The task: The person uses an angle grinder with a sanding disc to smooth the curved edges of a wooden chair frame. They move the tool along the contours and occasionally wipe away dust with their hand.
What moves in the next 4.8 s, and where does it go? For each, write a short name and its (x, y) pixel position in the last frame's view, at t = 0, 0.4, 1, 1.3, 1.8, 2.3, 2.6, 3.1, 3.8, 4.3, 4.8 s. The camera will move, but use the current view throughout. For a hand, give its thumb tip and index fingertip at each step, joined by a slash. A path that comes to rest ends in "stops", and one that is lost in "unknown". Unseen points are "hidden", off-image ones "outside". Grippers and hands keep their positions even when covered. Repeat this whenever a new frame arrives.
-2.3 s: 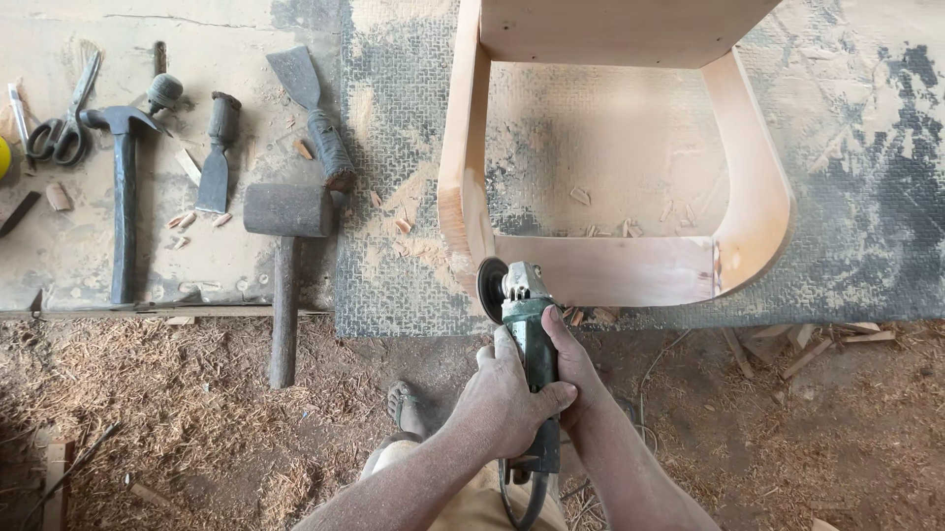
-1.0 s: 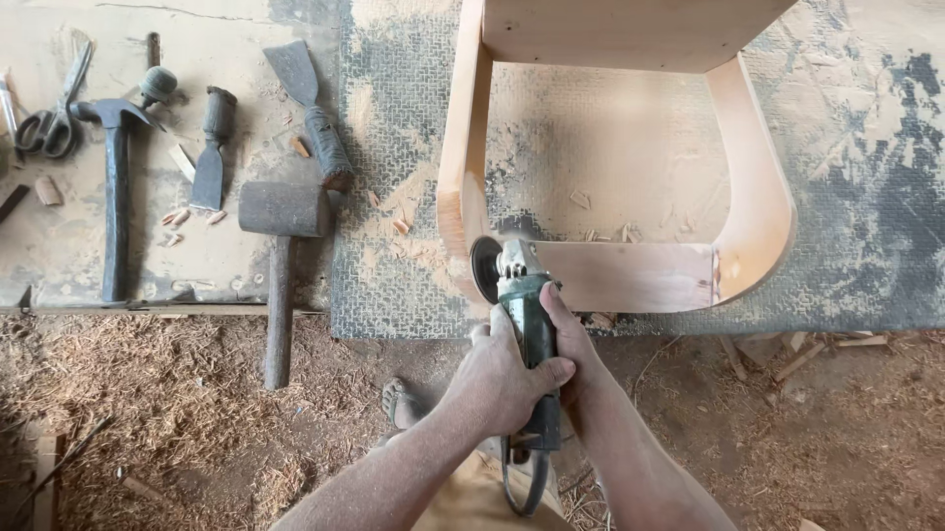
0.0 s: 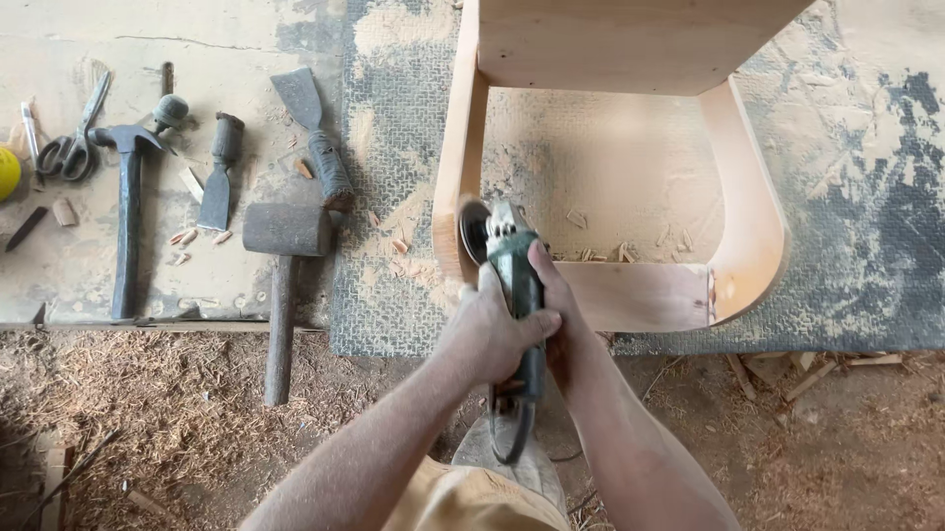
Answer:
green angle grinder: (515, 292) (532, 342) (554, 353) (528, 287) (543, 342) (553, 351) (532, 284) (539, 334) (541, 299) (535, 344) (517, 258)
left hand: (554, 318)/(493, 280) (565, 371)/(501, 328) (584, 385)/(534, 340) (567, 309)/(511, 273) (574, 366)/(520, 325) (583, 375)/(537, 334) (568, 304)/(497, 263) (570, 359)/(519, 318) (574, 325)/(515, 287) (564, 368)/(514, 332) (547, 287)/(495, 252)
right hand: (545, 241)/(502, 242) (550, 291)/(507, 306) (573, 307)/(534, 323) (554, 233)/(508, 243) (557, 291)/(518, 309) (570, 300)/(532, 319) (555, 233)/(508, 249) (554, 284)/(517, 301) (568, 253)/(518, 264) (552, 296)/(514, 314) (553, 208)/(504, 217)

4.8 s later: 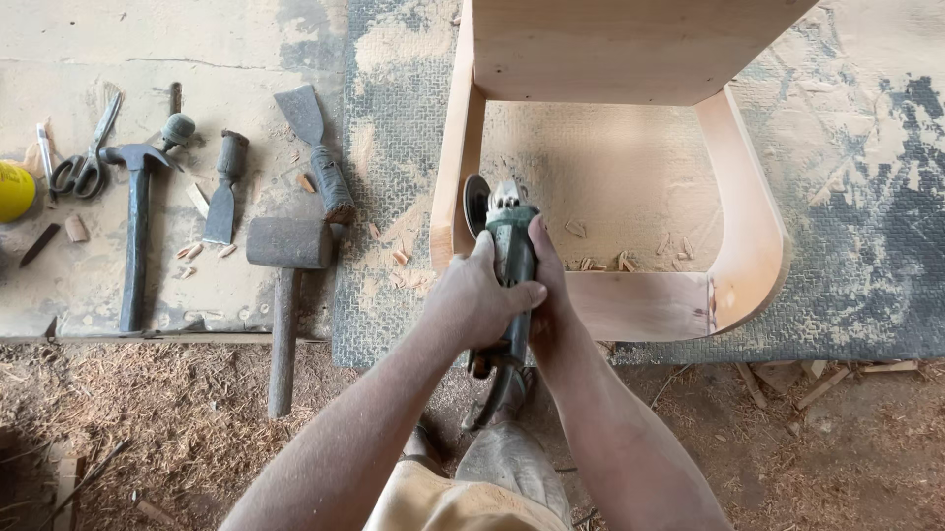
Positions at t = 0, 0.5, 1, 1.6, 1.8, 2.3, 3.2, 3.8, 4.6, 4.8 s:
green angle grinder: (509, 265) (505, 332) (525, 365) (515, 341) (522, 357) (548, 412) (519, 355) (535, 397) (523, 347) (530, 368)
left hand: (539, 294)/(488, 259) (532, 368)/(471, 318) (550, 411)/(499, 351) (537, 388)/(468, 309) (547, 409)/(476, 328) (573, 451)/(520, 402) (546, 397)/(472, 321) (560, 436)/(501, 361) (550, 387)/(480, 319) (557, 410)/(486, 338)
right hand: (545, 216)/(497, 225) (536, 281)/(487, 296) (558, 318)/(512, 323) (545, 291)/(503, 298) (551, 308)/(509, 316) (570, 356)/(535, 356) (541, 299)/(501, 304) (551, 343)/(517, 356) (543, 297)/(506, 309) (548, 318)/(512, 330)

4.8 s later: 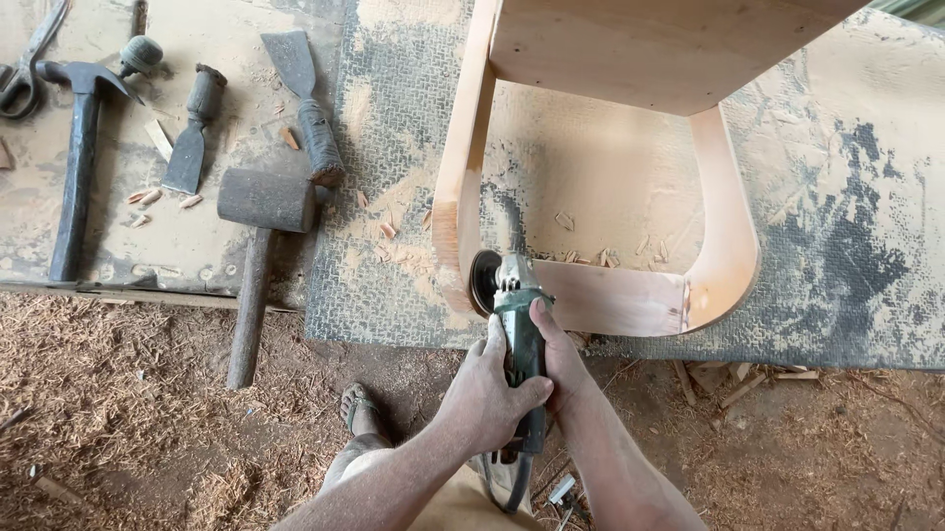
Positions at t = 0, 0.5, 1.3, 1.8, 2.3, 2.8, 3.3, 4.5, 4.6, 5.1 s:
green angle grinder: (523, 348) (589, 411) (607, 405) (604, 418) (609, 442) (624, 479) (662, 420) (626, 324) (614, 319) (601, 349)
left hand: (550, 389)/(481, 314) (511, 388)/(501, 306) (435, 246)/(477, 203) (446, 320)/(482, 270) (410, 237)/(457, 200) (458, 325)/(478, 291) (570, 403)/(575, 360) (617, 377)/(601, 317) (607, 371)/(585, 311) (603, 349)/(574, 272)
right hand: (544, 300)/(504, 310) (590, 381)/(574, 383) (600, 396)/(590, 389) (598, 409)/(591, 400) (609, 436)/(596, 429) (623, 479)/(610, 471) (647, 417)/(649, 409) (614, 331)/(614, 328) (606, 327)/(602, 325) (597, 309)/(568, 310)

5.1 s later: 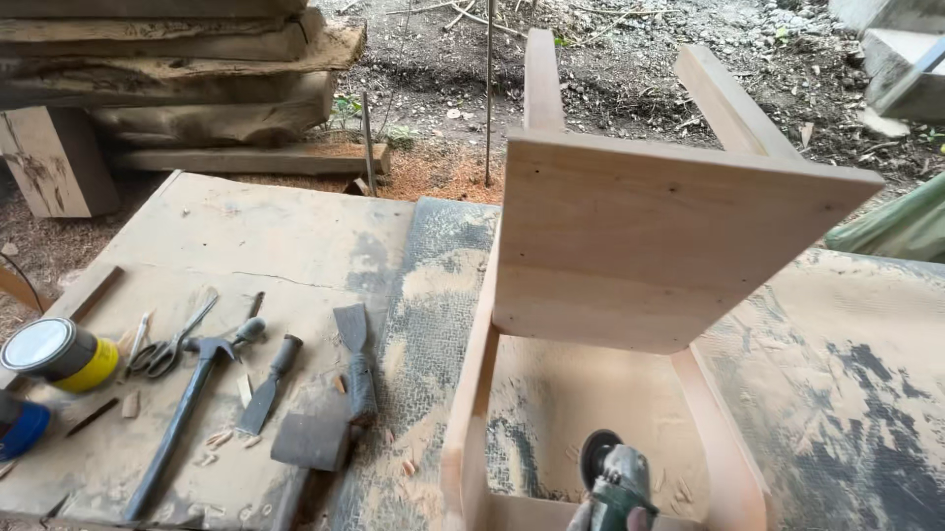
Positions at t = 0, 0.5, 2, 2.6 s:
green angle grinder: (620, 501) (529, 410) (505, 401) (525, 511)
left hand: (613, 525)/(567, 424) (550, 481)/(490, 400) (531, 456)/(472, 375) outside/(481, 483)
right hand: (608, 444)/(581, 446) (560, 374)/(517, 380) (532, 351)/(492, 363) (550, 448)/(504, 457)

